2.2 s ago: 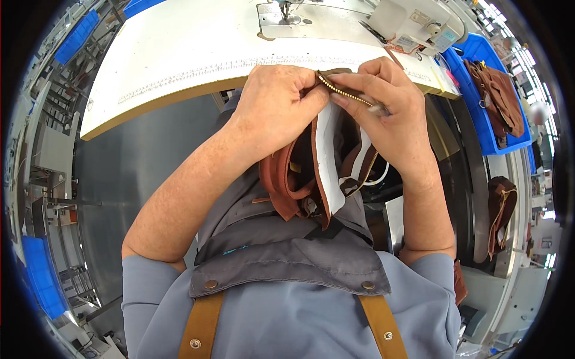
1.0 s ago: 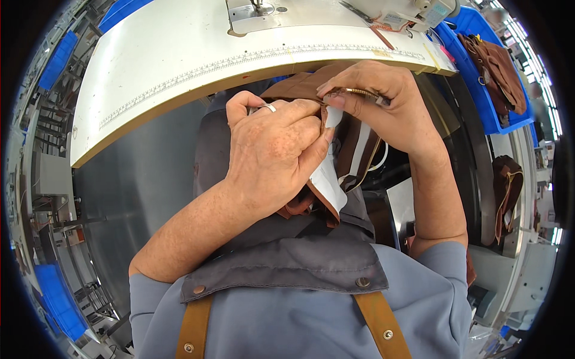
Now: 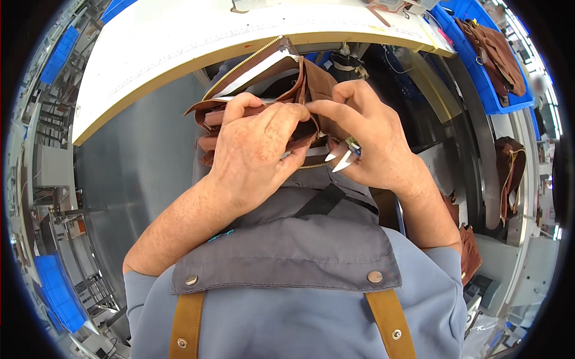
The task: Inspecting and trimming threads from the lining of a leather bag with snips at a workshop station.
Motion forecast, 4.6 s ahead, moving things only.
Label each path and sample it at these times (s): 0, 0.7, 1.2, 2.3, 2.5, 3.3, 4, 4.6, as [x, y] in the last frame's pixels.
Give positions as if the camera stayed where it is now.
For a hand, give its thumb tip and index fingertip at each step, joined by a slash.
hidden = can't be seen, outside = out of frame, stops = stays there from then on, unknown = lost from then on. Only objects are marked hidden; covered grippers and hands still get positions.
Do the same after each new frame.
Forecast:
brown leather bag with lining: [274, 94] [292, 79] [302, 78] [294, 78] [296, 74] [318, 97] [314, 103] [306, 113]
thread snips: [347, 153] [357, 130] [355, 130] [336, 127] [333, 132] [351, 127] [339, 83] [333, 76]
left hand: [302, 145]/[303, 128] [321, 123]/[322, 110] [315, 109]/[308, 105] [301, 109]/[309, 104] [304, 106]/[310, 100] [311, 97]/[318, 99] [307, 97]/[300, 84] [294, 102]/[282, 102]
right hand: [334, 141]/[323, 109] [336, 121]/[343, 110] [338, 116]/[346, 110] [324, 117]/[334, 103] [330, 114]/[337, 106] [348, 120]/[347, 108] [329, 88]/[323, 62] [320, 75]/[317, 69]

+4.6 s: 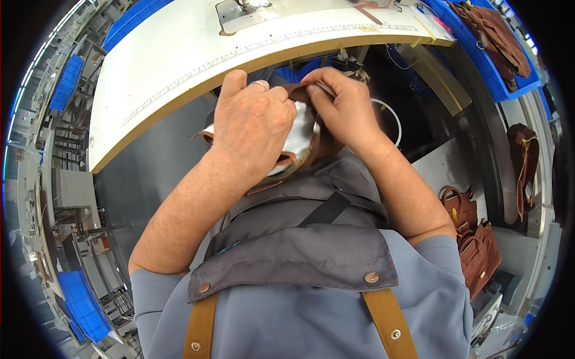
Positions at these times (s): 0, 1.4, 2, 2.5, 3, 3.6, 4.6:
brown leather bag with lining: [301, 130] [294, 109] [318, 142] [333, 134] [314, 109] [295, 101] [293, 102]
thread snips: [325, 89] hidden [415, 154] [440, 137] [400, 67] [314, 144] [303, 119]
left hand: [287, 122]/[275, 124] [135, 142]/[140, 140] [328, 181]/[317, 125] [300, 158]/[319, 116] [290, 146]/[287, 134] [277, 147]/[269, 119] [281, 113]/[282, 115]
right hand: [312, 90]/[309, 83] [486, 52]/[469, 38] [389, 152]/[374, 161] [420, 129]/[406, 122] [377, 58]/[381, 57] [299, 134]/[301, 116] [300, 131]/[303, 106]

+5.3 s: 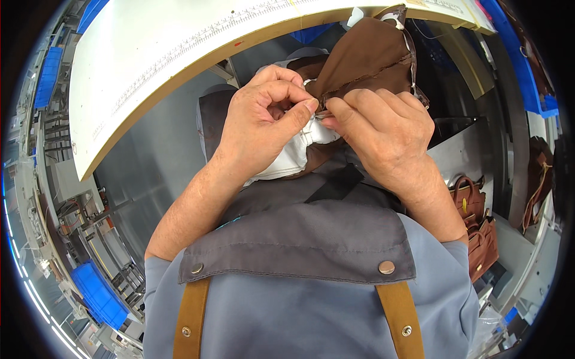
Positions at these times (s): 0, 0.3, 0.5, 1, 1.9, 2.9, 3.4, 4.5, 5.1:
brown leather bag with lining: [323, 90] [324, 88] [325, 87] [332, 83] [330, 91] [326, 95] [326, 94] [317, 93] [327, 105]
thread snips: [325, 114] [325, 114] [325, 114] [358, 123] [371, 105] [328, 118] [325, 117] [347, 81] [379, 102]
left hand: [309, 108]/[311, 109] [314, 107]/[315, 107] [315, 108]/[316, 108] [320, 101]/[325, 106] [306, 120]/[298, 121] [310, 119]/[308, 123] [313, 120]/[310, 127] [317, 136]/[316, 142] [257, 131]/[251, 134]
right hand: [332, 120]/[340, 106] [340, 119]/[344, 110] [344, 117]/[347, 111] [347, 123]/[347, 101] [340, 105]/[346, 103] [348, 130]/[342, 110] [350, 129]/[346, 118] [371, 96]/[362, 79] [365, 99]/[370, 94]

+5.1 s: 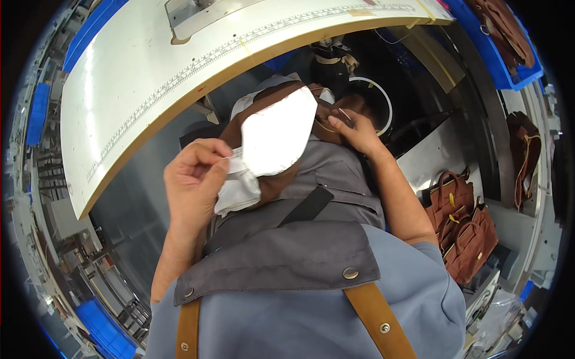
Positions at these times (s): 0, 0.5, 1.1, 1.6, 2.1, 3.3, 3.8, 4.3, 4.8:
brown leather bag with lining: [292, 130] [273, 146] [276, 164] [294, 148] [275, 145] [271, 157] [275, 153] [325, 149] [245, 210]
thread snips: [346, 118] [356, 158] [319, 155] [338, 172] [325, 116] [310, 135] [319, 134] [392, 130] [401, 181]
left hand: [226, 164]/[220, 168] [151, 232]/[142, 237] [207, 192]/[202, 158] [278, 146]/[283, 119] [266, 139]/[259, 115] [252, 157]/[258, 146] [245, 159]/[261, 135] [314, 148]/[313, 139] [282, 231]/[278, 247]
right hand: [332, 117]/[337, 111] [339, 172]/[346, 166] [301, 174]/[304, 160] [329, 153]/[335, 147] [291, 122]/[288, 109] [278, 150]/[277, 150] [288, 152]/[287, 147] [348, 143]/[342, 127] [331, 203]/[336, 184]

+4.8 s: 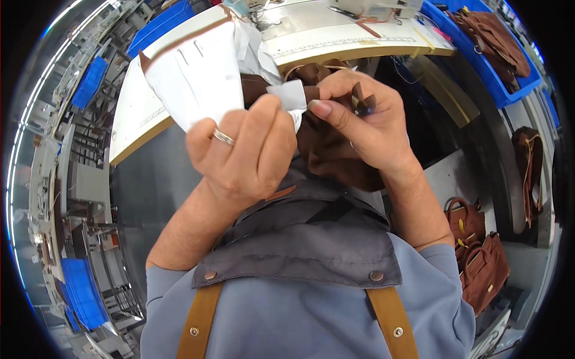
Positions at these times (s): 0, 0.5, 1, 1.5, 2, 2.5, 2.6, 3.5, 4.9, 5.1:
brown leather bag with lining: [261, 94] [279, 137] [291, 142] [277, 153] [285, 147] [288, 142] [286, 138] [290, 135] [279, 134] [279, 133]
thread snips: [362, 102] [352, 148] [364, 159] [349, 157] [334, 149] [335, 162] [330, 178] [335, 157] [312, 158] [310, 159]
left hand: [278, 110]/[273, 123] [305, 178]/[300, 166] [312, 179]/[307, 169] [303, 193]/[296, 181] [290, 173]/[289, 163] [290, 165]/[296, 154] [288, 170]/[294, 165] [294, 155]/[289, 151] [297, 167]/[295, 161] [297, 167]/[295, 162]
right hand: [313, 112]/[318, 103] [325, 160]/[325, 159] [339, 165]/[334, 163] [321, 169]/[319, 164] [311, 160]/[307, 159] [312, 168]/[312, 154] [316, 168]/[314, 156] [315, 166]/[312, 159] [323, 166]/[320, 150] [322, 168]/[319, 153]

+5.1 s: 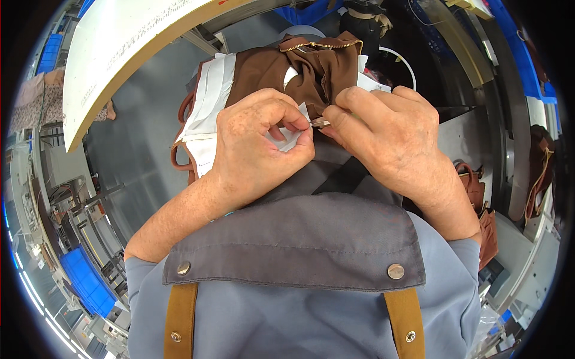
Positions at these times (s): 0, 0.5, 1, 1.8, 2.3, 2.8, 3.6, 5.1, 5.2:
brown leather bag with lining: [274, 83] [276, 82] [278, 79] [275, 83] [269, 89] [271, 86] [273, 91] [268, 94] [276, 100]
thread snips: [322, 123] [323, 123] [325, 119] [322, 117] [330, 130] [347, 114] [320, 121] [338, 93] [336, 93]
left hand: [302, 132]/[301, 127] [299, 130]/[303, 123] [298, 122]/[306, 106] [297, 117]/[295, 117] [303, 126]/[303, 125] [300, 129]/[305, 123] [293, 128]/[296, 126] [291, 138]/[292, 127] [296, 115]/[288, 102]
right hand: [339, 135]/[338, 118] [349, 132]/[352, 125] [349, 128]/[351, 121] [334, 124]/[337, 107] [338, 136]/[346, 116] [327, 129]/[328, 118] [339, 126]/[339, 115] [316, 102]/[319, 92] [318, 105]/[319, 92]

